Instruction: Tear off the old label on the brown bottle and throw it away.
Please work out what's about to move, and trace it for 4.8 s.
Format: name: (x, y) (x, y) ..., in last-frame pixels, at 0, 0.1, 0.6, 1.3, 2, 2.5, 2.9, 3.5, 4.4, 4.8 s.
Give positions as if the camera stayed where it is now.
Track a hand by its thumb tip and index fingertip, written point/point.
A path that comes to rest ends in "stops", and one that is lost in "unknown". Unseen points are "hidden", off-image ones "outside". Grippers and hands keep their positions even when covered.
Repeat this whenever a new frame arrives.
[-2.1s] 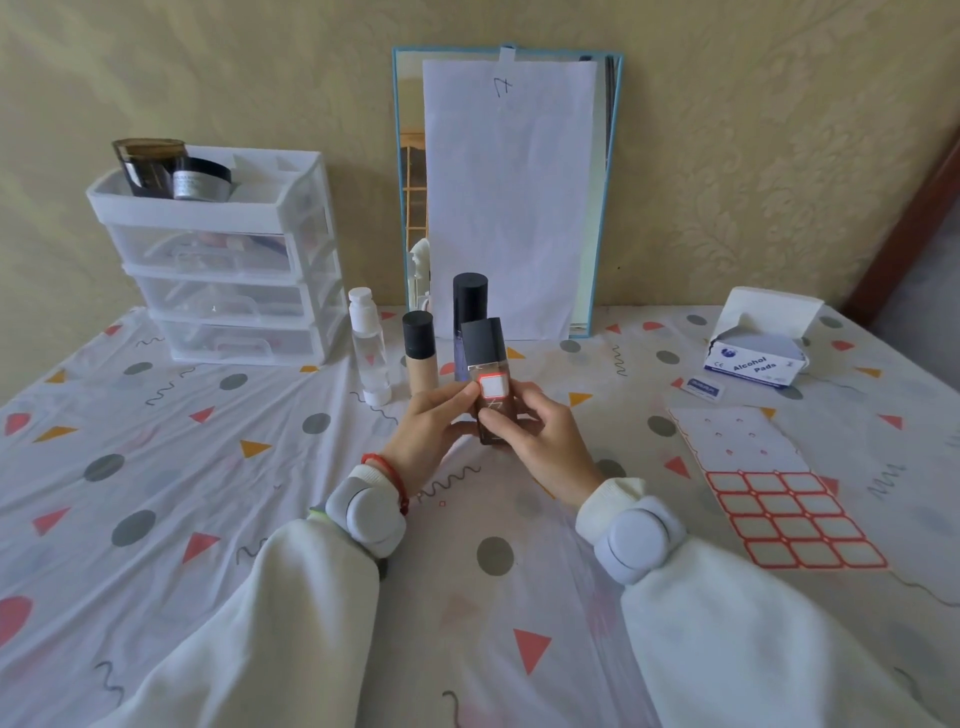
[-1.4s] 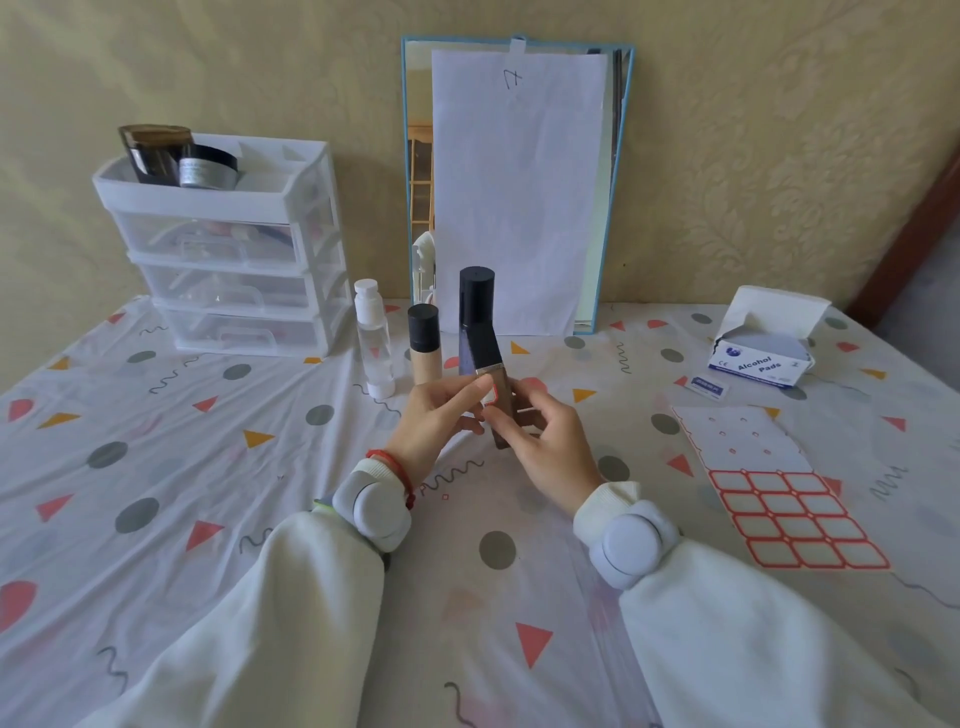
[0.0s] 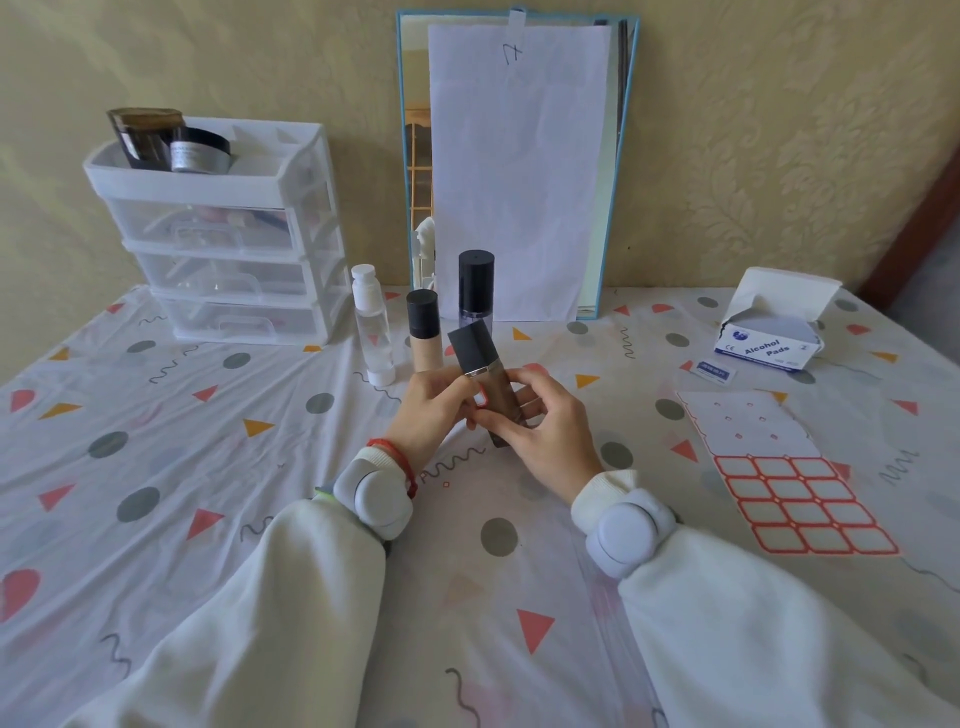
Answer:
brown foundation bottle with black square cap: (492, 381) (490, 380) (491, 381) (491, 376) (508, 364) (507, 369) stops
small white label with red border: (478, 398) (478, 398) (479, 399) (477, 393) (492, 382) stops
left hand: (480, 391)/(485, 408) (477, 393)/(481, 409) (481, 391)/(486, 408) (478, 397)/(480, 408) (492, 376)/(483, 373) (487, 381)/(490, 387) (485, 389)/(495, 391) (483, 390)/(488, 397) (484, 386)/(487, 391) (486, 393)/(488, 399)
right hand: (472, 409)/(496, 375) (474, 408)/(497, 375) (471, 411)/(497, 374) (471, 411)/(497, 372) (481, 398)/(523, 363) (479, 403)/(516, 359) (481, 413)/(515, 371) stops

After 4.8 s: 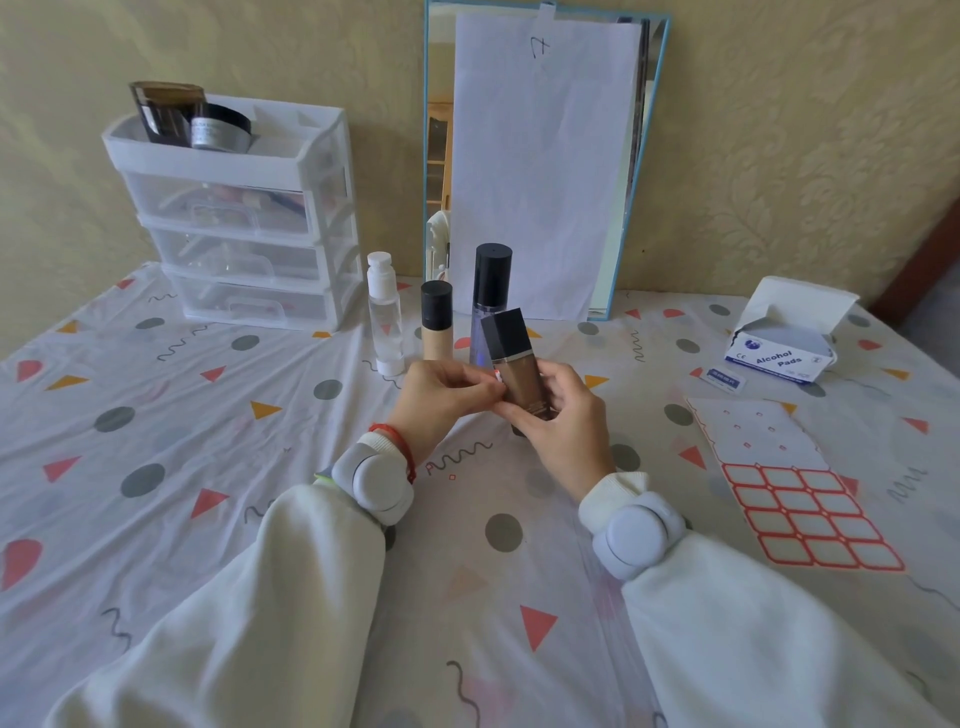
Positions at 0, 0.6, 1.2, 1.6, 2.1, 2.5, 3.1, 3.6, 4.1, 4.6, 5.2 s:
brown foundation bottle with black square cap: (518, 371) (516, 370) (509, 372) (507, 373) (511, 370) (526, 351) (516, 355) (527, 366) stops
small white label with red border: (499, 380) (501, 373) (493, 375) (488, 387) (495, 376) (519, 351) (519, 366) hidden hidden hidden hidden
left hand: (496, 388)/(498, 394) (494, 382)/(494, 387) (489, 379)/(498, 377) (487, 376)/(491, 385) (482, 377)/(497, 375) (519, 400)/(519, 364) (524, 414)/(520, 380) (531, 418)/(533, 376) (526, 424)/(536, 381) stops
right hand: (491, 405)/(521, 363) (503, 388)/(505, 364) (497, 388)/(501, 362) (488, 394)/(493, 368) (496, 389)/(495, 365) (528, 366)/(508, 355) (526, 367)/(519, 354) (532, 371)/(527, 392) (533, 382)/(524, 391) stops

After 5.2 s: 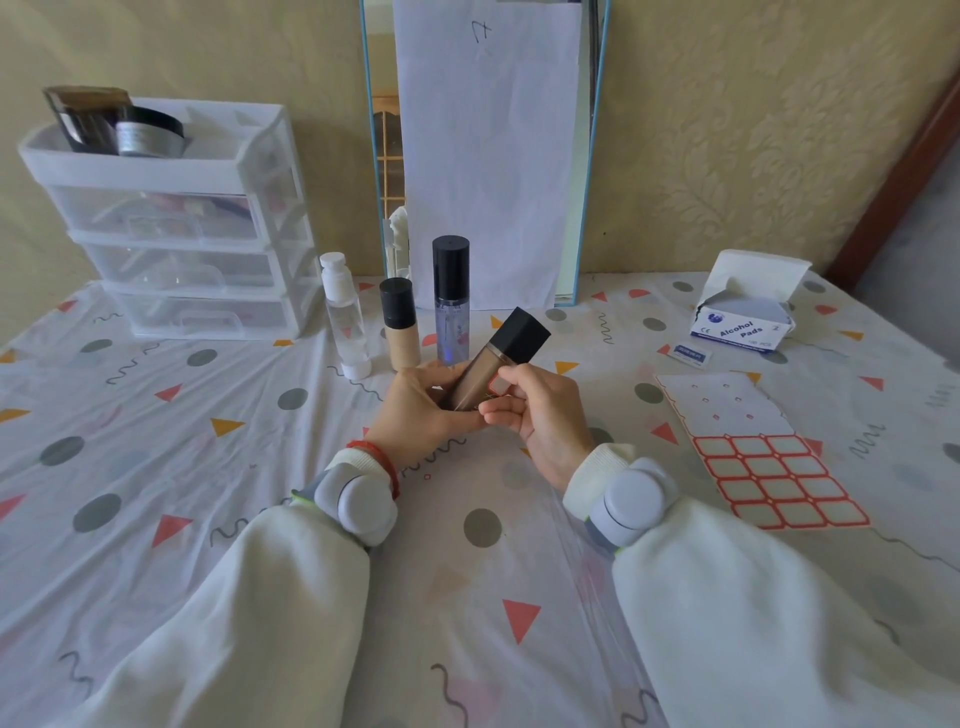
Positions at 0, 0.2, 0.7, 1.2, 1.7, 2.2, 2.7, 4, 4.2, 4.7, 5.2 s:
left hand: (494, 413)/(498, 367) (496, 415)/(499, 370) (497, 412)/(499, 369) (492, 411)/(491, 369) (492, 399)/(488, 353) (481, 394)/(476, 351) (480, 402)/(477, 365) (488, 402)/(486, 361) (490, 403)/(490, 368) (490, 403)/(489, 380) (481, 396)/(479, 382)
right hand: (500, 370)/(487, 380) (503, 376)/(490, 385) (500, 377)/(486, 386) (501, 371)/(485, 383) (510, 357)/(499, 363) (499, 368)/(490, 377) (501, 372)/(492, 385) (495, 374)/(488, 385) (498, 376)/(486, 387) (502, 374)/(495, 393) (508, 371)/(499, 387)

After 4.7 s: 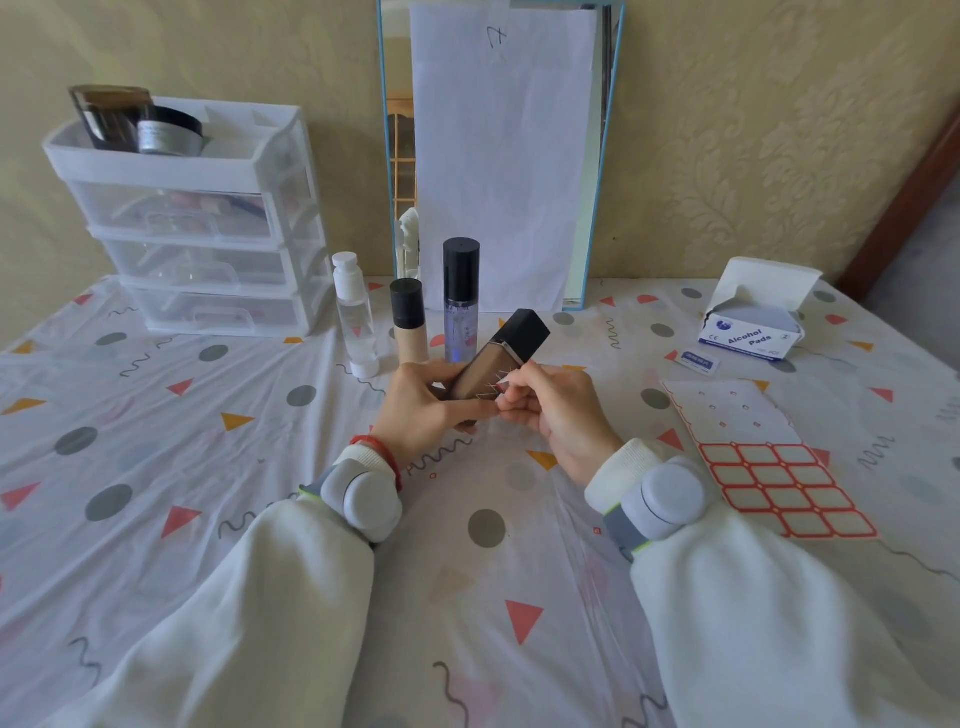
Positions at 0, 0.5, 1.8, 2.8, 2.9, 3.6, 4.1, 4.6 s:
brown foundation bottle with black square cap: (492, 363) (484, 358) (489, 354) (490, 352) (489, 346) (537, 337) stops
small white label with red border: (504, 384) (506, 373) (508, 371) (517, 368) (525, 357) (567, 348) (567, 353) hidden
left hand: (496, 404)/(496, 381) (487, 397)/(486, 383) (482, 385)/(490, 389) (484, 381)/(486, 384) (490, 381)/(493, 369) (543, 362)/(530, 354) (509, 375)/(488, 355) (482, 366)/(488, 375)
right hand: (509, 376)/(502, 394) (515, 373)/(506, 388) (515, 374)/(506, 382) (521, 363)/(527, 373) (526, 356)/(535, 369) (567, 350)/(556, 350) (575, 352)/(566, 365) (523, 382)/(506, 394)

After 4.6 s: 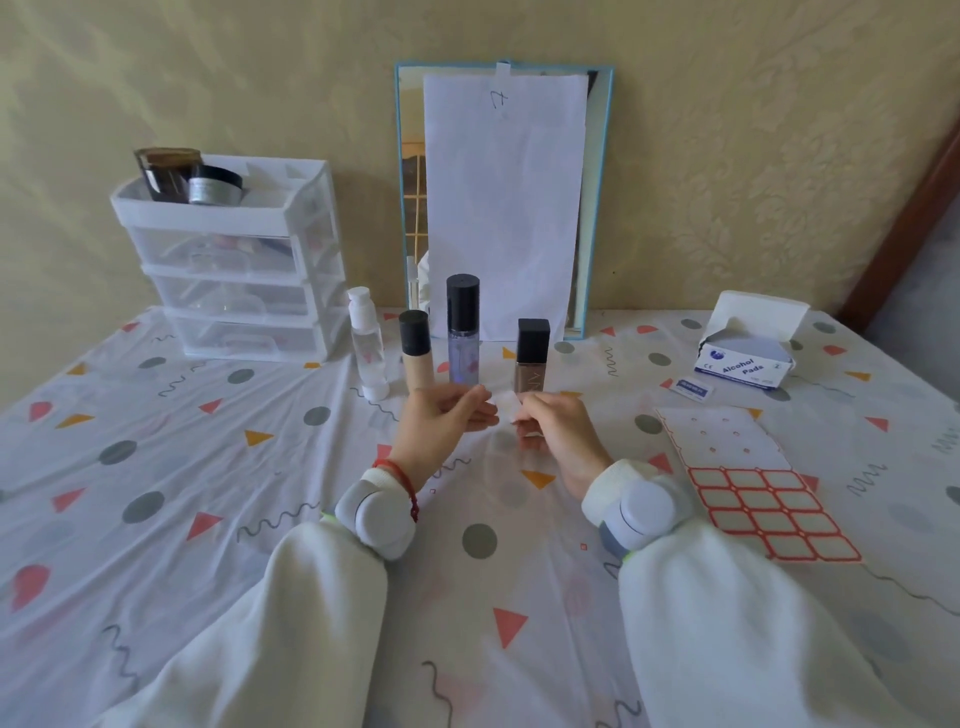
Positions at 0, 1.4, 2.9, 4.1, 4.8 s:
left hand: (480, 390)/(486, 399) (499, 413)/(481, 396) (496, 412)/(492, 394) (484, 411)/(489, 405) (483, 412)/(489, 394)
right hand: (519, 405)/(503, 416) (496, 408)/(504, 405) (505, 405)/(499, 406) (491, 413)/(494, 409) (492, 413)/(502, 412)

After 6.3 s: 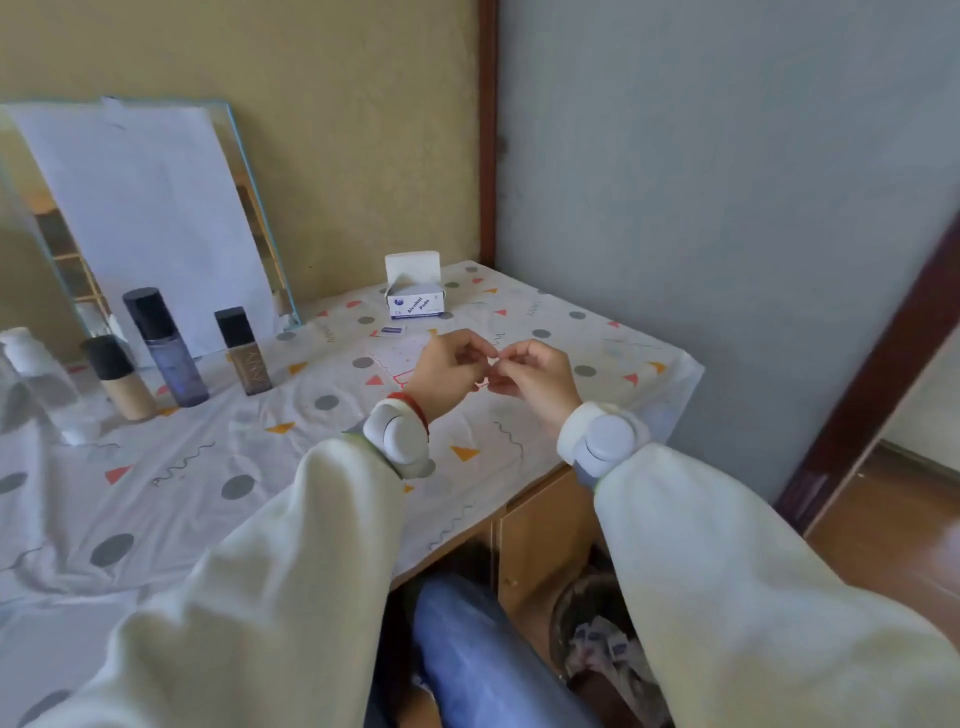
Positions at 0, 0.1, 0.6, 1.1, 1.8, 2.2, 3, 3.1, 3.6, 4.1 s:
small white label with red border: (492, 362) (522, 364) (635, 421) (651, 543) hidden hidden hidden hidden hidden hidden
left hand: (472, 372)/(490, 360) (504, 373)/(522, 363) (609, 388)/(612, 392) (596, 400)/(602, 399) (596, 388)/(597, 394) (531, 370)/(531, 377) (245, 408)/(256, 396) (227, 407)/(231, 402) (221, 399)/(226, 399) (238, 406)/(242, 404)
right hand: (497, 368)/(498, 363) (526, 370)/(528, 367) (636, 419)/(635, 421) (645, 532)/(652, 539) (661, 444)/(653, 456) (589, 376)/(580, 385) (333, 367)/(320, 381) (315, 368)/(300, 381) (262, 371)/(259, 385) (257, 387)/(258, 402)

